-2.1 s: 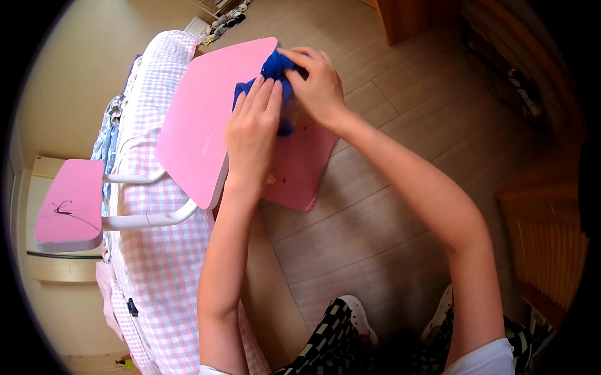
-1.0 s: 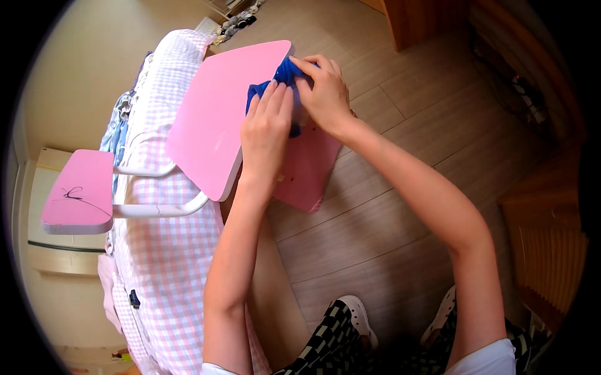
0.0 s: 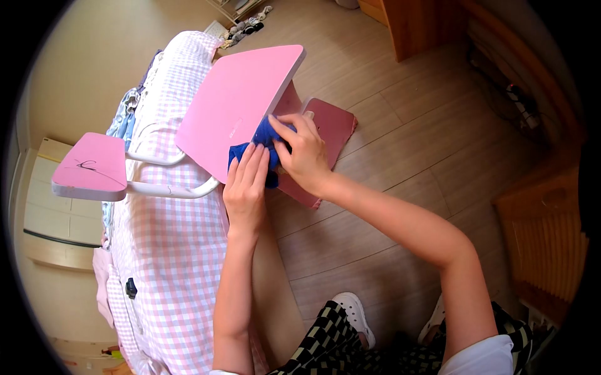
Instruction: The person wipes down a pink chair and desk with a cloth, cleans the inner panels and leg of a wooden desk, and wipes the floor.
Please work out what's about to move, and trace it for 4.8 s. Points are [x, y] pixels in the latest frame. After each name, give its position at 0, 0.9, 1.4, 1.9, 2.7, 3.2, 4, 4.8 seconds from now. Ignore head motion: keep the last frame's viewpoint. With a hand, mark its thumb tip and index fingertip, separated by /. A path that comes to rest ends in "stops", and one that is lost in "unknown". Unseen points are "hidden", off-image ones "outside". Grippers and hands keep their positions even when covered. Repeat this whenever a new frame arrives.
blue cloth: [261, 150] [253, 166] [266, 141] [288, 108] [294, 116] [292, 120] [276, 159] [290, 130]
left hand: [262, 170]/[265, 150] [251, 187]/[255, 171] [264, 161]/[268, 143] [291, 129]/[296, 111] [297, 141]/[302, 115] [292, 149]/[300, 121] [272, 186]/[282, 161] [290, 154]/[296, 129]
right hand: [279, 139]/[270, 118] [270, 159]/[260, 140] [283, 133]/[273, 113] [300, 96]/[298, 81] [302, 107]/[298, 96] [303, 113]/[299, 100] [286, 153]/[280, 136] [296, 121]/[294, 112]

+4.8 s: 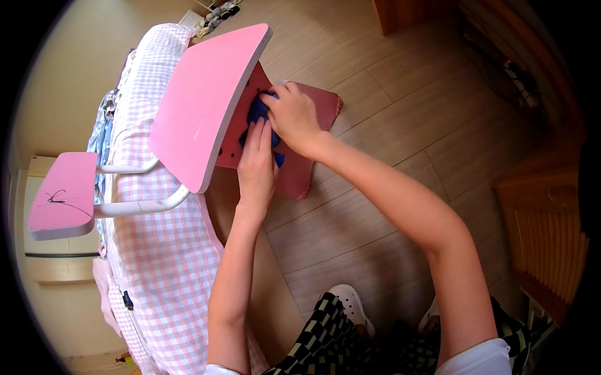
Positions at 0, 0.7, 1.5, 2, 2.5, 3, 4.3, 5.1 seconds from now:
blue cloth: [261, 122] [269, 97] [269, 88] [267, 106] [258, 136] [249, 166] [274, 90] [272, 108]
left hand: [264, 149]/[267, 121] [274, 121]/[278, 94] [276, 116]/[278, 89] [273, 136]/[273, 111] [260, 167]/[264, 136] [251, 196]/[255, 169] [288, 112]/[279, 95] [267, 141]/[267, 107]
right hand: [268, 112]/[265, 101] [275, 84]/[269, 76] [275, 79]/[271, 72] [273, 104]/[272, 97] [267, 129]/[258, 116] [258, 160]/[250, 144] [287, 84]/[279, 75] [273, 88]/[265, 81]

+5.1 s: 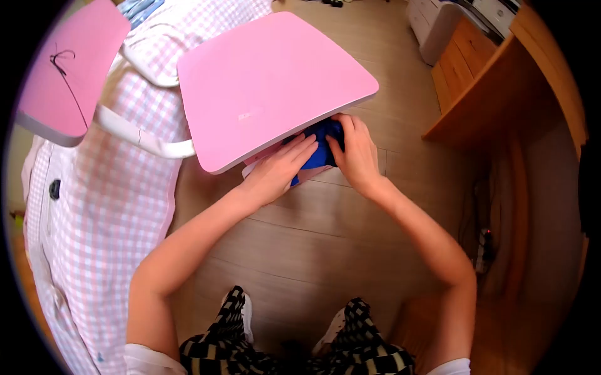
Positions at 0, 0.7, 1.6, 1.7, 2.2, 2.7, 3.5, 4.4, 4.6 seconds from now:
blue cloth: [317, 148] [286, 168] [278, 164] [275, 166] [261, 174] [275, 166] [318, 145] [296, 158] [285, 163]
left hand: [289, 165]/[314, 143] [266, 187]/[273, 164] [265, 185]/[267, 163] [261, 186]/[264, 165] [241, 193]/[247, 175] [265, 186]/[264, 167] [309, 162]/[311, 141] [278, 179]/[287, 156] [266, 183]/[276, 162]
right hand: [333, 135]/[332, 124] [304, 170]/[286, 155] [296, 164]/[278, 151] [293, 166]/[275, 153] [268, 188]/[258, 164] [288, 169]/[276, 155] [342, 147]/[320, 130] [310, 165]/[298, 145] [299, 170]/[289, 151]

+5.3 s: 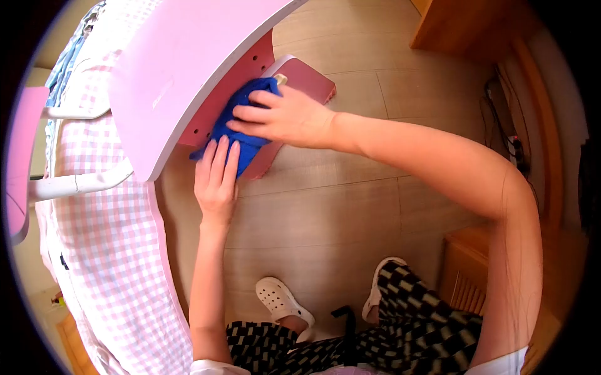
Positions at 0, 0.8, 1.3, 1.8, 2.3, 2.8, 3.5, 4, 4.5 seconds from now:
blue cloth: [239, 129] [253, 144] [258, 159] [251, 150] [270, 125] [296, 92] [300, 95] [297, 116] [287, 129]
left hand: [227, 165]/[233, 144] [252, 167]/[256, 150] [249, 181]/[256, 164] [238, 175]/[249, 156] [260, 157]/[269, 134] [288, 124]/[296, 101] [292, 119]/[302, 98] [288, 137]/[297, 117] [278, 151]/[287, 130]
right hand: [265, 128]/[235, 127] [271, 152]/[260, 138] [276, 172]/[263, 153] [267, 165]/[255, 142] [285, 135]/[272, 119] [315, 103]/[300, 84] [313, 108]/[306, 84] [306, 130]/[301, 106] [295, 146]/[294, 120]

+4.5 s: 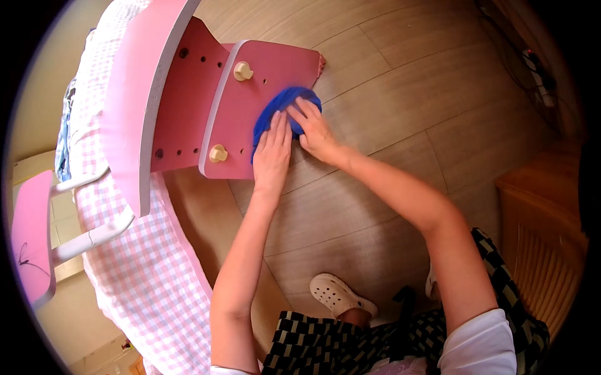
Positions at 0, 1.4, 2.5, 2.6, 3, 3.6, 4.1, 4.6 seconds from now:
blue cloth: [285, 117] [280, 86] [296, 60] [296, 62] [294, 94] [314, 136] [386, 138] [371, 144]
left hand: [282, 143]/[283, 119] [276, 114]/[282, 86] [288, 85]/[294, 57] [287, 87]/[294, 59] [284, 122]/[289, 93] [286, 159]/[288, 132] [338, 164]/[333, 141] [342, 189]/[338, 174]
right hand: [301, 132]/[287, 106] [296, 101]/[289, 69] [305, 72]/[301, 42] [300, 77]/[297, 46] [302, 112]/[296, 81] [327, 119]/[321, 118] [388, 108]/[388, 107] [421, 150]/[408, 134]

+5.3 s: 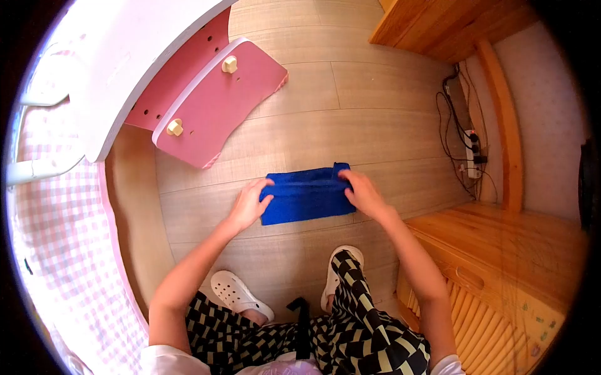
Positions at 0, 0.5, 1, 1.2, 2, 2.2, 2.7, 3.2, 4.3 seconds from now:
blue cloth: [307, 195] [306, 192] [285, 192] [287, 191] [288, 88] [292, 59] [259, 86] [222, 118] [260, 90]
left hand: [272, 199]/[272, 183] [283, 222]/[288, 200] [265, 204]/[260, 183] [281, 209]/[276, 182] [263, 104]/[285, 75] [282, 72]/[304, 55] [241, 103]/[258, 82] [200, 142]/[219, 117] [245, 105]/[261, 86]
right hand: [349, 195]/[340, 181] [344, 191]/[357, 184] [297, 207]/[298, 194] [305, 214]/[303, 183] [302, 102]/[292, 71] [295, 89]/[307, 49] [248, 114]/[265, 80] [212, 150]/[225, 113] [248, 114]/[266, 82]

